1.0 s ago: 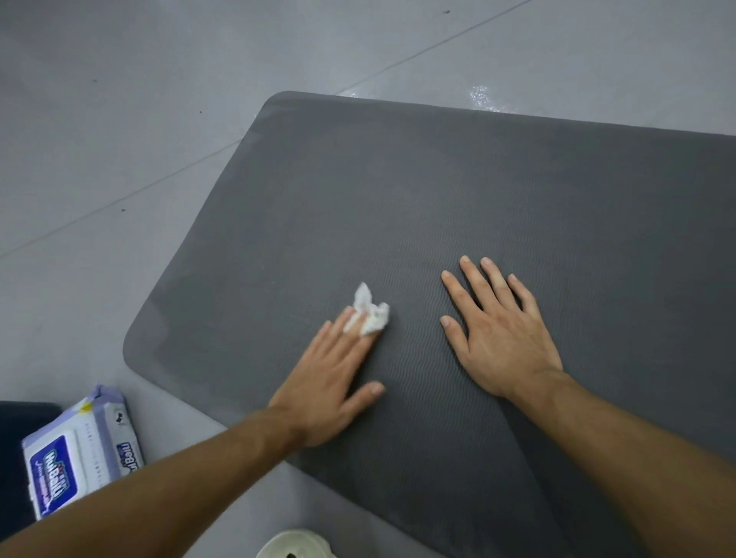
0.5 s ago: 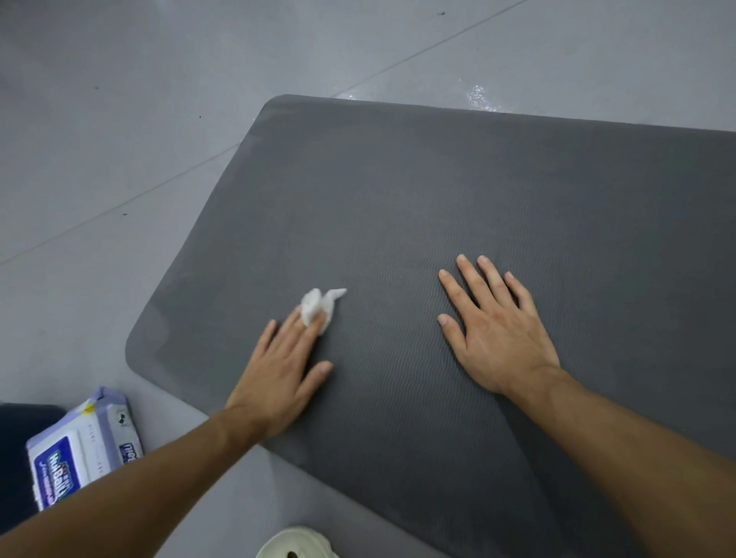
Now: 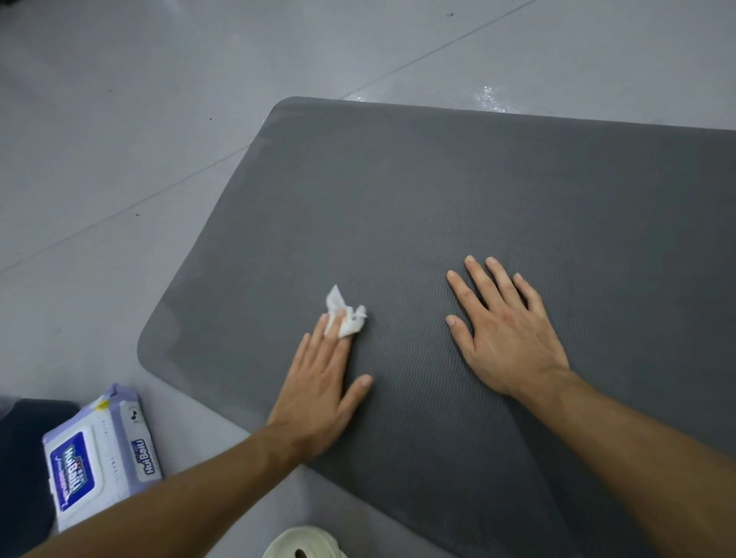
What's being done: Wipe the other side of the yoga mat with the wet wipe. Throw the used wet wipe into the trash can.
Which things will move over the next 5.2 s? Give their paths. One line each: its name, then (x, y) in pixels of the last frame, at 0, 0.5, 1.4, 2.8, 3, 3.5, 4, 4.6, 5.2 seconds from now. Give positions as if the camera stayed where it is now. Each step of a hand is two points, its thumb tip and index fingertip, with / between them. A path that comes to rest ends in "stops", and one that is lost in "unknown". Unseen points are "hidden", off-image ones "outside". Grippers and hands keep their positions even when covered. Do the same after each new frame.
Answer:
white wet wipe: (344, 314) (325, 320) (405, 356) (408, 303) (439, 276) (509, 345) (365, 205) (141, 212) outside
left hand: (370, 373)/(351, 318) (329, 369)/(320, 331) (396, 417)/(404, 351) (438, 358)/(418, 302) (473, 328)/(447, 275) (502, 413)/(515, 350) (338, 209)/(382, 204) (109, 200)/(134, 205) (0, 367)/outside
right hand: (456, 315)/(461, 272) (455, 315)/(460, 272) (456, 314)/(461, 271) (488, 415)/(482, 355) (516, 432)/(512, 371) (523, 382)/(516, 342) (371, 216)/(376, 198) (194, 195)/(210, 227) (101, 314)/(95, 333)

